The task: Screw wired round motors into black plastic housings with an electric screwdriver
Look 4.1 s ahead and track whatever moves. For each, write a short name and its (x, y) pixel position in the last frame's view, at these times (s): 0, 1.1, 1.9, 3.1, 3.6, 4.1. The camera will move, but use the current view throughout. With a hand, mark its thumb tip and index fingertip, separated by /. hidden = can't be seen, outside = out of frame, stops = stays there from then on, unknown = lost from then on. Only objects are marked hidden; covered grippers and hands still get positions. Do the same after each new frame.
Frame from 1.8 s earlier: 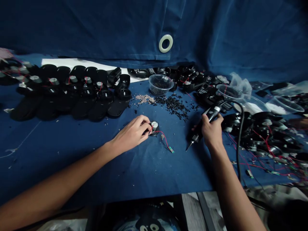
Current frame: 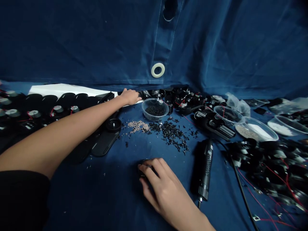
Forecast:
round motor with red wires: (145, 168) (146, 173) (143, 180) (143, 181) (144, 180) (143, 185)
oblong black plastic housing: (138, 98) (130, 92) (106, 191) (126, 182) (127, 181) (123, 193)
left hand: (142, 98)/(137, 98) (136, 101)/(131, 83) (107, 207)/(114, 194) (125, 194)/(135, 188) (125, 195)/(135, 189) (143, 189)/(148, 184)
right hand: (145, 181)/(137, 168) (145, 182)/(138, 168) (144, 186)/(139, 177) (145, 187)/(139, 179) (135, 204)/(137, 167) (146, 192)/(149, 158)

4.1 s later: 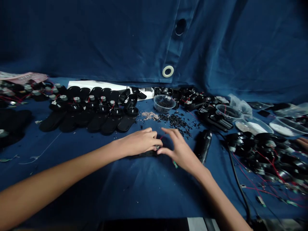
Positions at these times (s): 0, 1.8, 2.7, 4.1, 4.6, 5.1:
black electric screwdriver: (205, 148) (202, 131) (198, 132) (186, 134) (195, 137) (201, 127)
round motor with red wires: (157, 148) (150, 150) stops
oblong black plastic housing: (143, 152) (162, 152) stops
left hand: (157, 150)/(160, 148) (166, 108)/(166, 106) (166, 106)/(169, 104) (162, 139)/(160, 134) (157, 162)/(157, 143) (157, 162)/(158, 143)
right hand: (160, 150)/(162, 131) (206, 127)/(201, 131) (201, 126)/(198, 129) (193, 127)/(190, 134) (197, 130)/(200, 129) (189, 127)/(199, 123)

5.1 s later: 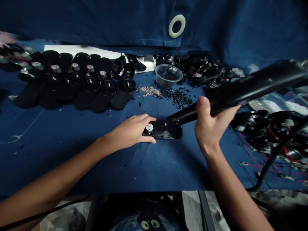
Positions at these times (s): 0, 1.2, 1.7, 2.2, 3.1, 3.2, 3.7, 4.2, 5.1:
black electric screwdriver: (224, 98) (200, 62) (201, 63) (202, 64) (196, 65) (190, 64) (203, 74) (201, 79) (256, 100)
round motor with red wires: (149, 129) (150, 128) (150, 128) (150, 128) (150, 128) (150, 128) (149, 129) (151, 128) (149, 141)
oblong black plastic housing: (165, 131) (161, 131) (161, 131) (161, 131) (162, 131) (163, 131) (163, 130) (164, 132) (163, 141)
left hand: (157, 141)/(158, 121) (155, 141)/(154, 122) (155, 140)/(153, 122) (155, 140)/(153, 124) (155, 141)/(153, 125) (155, 141)/(152, 125) (155, 142)/(154, 125) (155, 141)/(154, 125) (145, 138)/(158, 127)
right hand: (202, 99)/(217, 95) (163, 89)/(162, 87) unknown

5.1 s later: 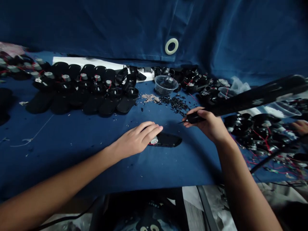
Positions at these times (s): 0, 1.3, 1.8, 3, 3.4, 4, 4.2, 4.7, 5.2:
black electric screwdriver: (236, 104) (193, 117) (188, 120) (190, 123) stops
round motor with red wires: (154, 140) (153, 129) (55, 129) hidden hidden hidden hidden hidden hidden
oblong black plastic housing: (166, 140) (163, 129) (72, 122) hidden hidden hidden hidden hidden hidden
round motor with red wires: hidden hidden hidden (241, 123) (268, 127) (234, 123) (163, 126) (154, 123) (158, 122)
left hand: (150, 138)/(161, 128) (156, 140)/(154, 123) (78, 134)/(55, 124) unknown
right hand: (196, 112)/(189, 114) (182, 118)/(186, 133) (182, 120)/(187, 134) (231, 124)/(240, 118) (260, 122)/(267, 121) (211, 112)/(197, 119) (164, 118)/(159, 122) (181, 108)/(179, 106) (173, 108)/(173, 106)

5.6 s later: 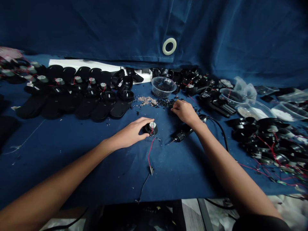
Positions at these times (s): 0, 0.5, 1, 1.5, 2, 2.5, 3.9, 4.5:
right hand: (172, 110)/(173, 108) (175, 112)/(174, 111) (174, 114)/(170, 113) (157, 133)/(155, 129) (156, 134)/(154, 132) (155, 136)/(153, 136) stops

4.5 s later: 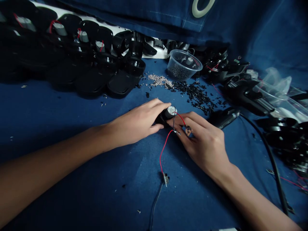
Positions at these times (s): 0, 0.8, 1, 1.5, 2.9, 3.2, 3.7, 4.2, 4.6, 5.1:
black electric screwdriver: (221, 120) (221, 120) (221, 120) (221, 120) (238, 117) (286, 105) (301, 90) (278, 94) (269, 99) (244, 122)
round motor with red wires: (170, 114) (172, 113) (175, 111) (183, 110) (187, 118) stops
left hand: (162, 124)/(175, 106) (163, 124)/(175, 105) (163, 123)/(176, 105) (164, 124)/(178, 104) (167, 75)/(167, 77) (170, 70)/(170, 70) unknown
right hand: (176, 127)/(171, 128) (173, 128)/(172, 123) (174, 129)/(171, 125) (223, 107)/(200, 104) (242, 107)/(271, 108) outside/(298, 97) outside/(287, 88) (305, 77)/(270, 93) (289, 84)/(253, 99) (243, 111)/(242, 121)

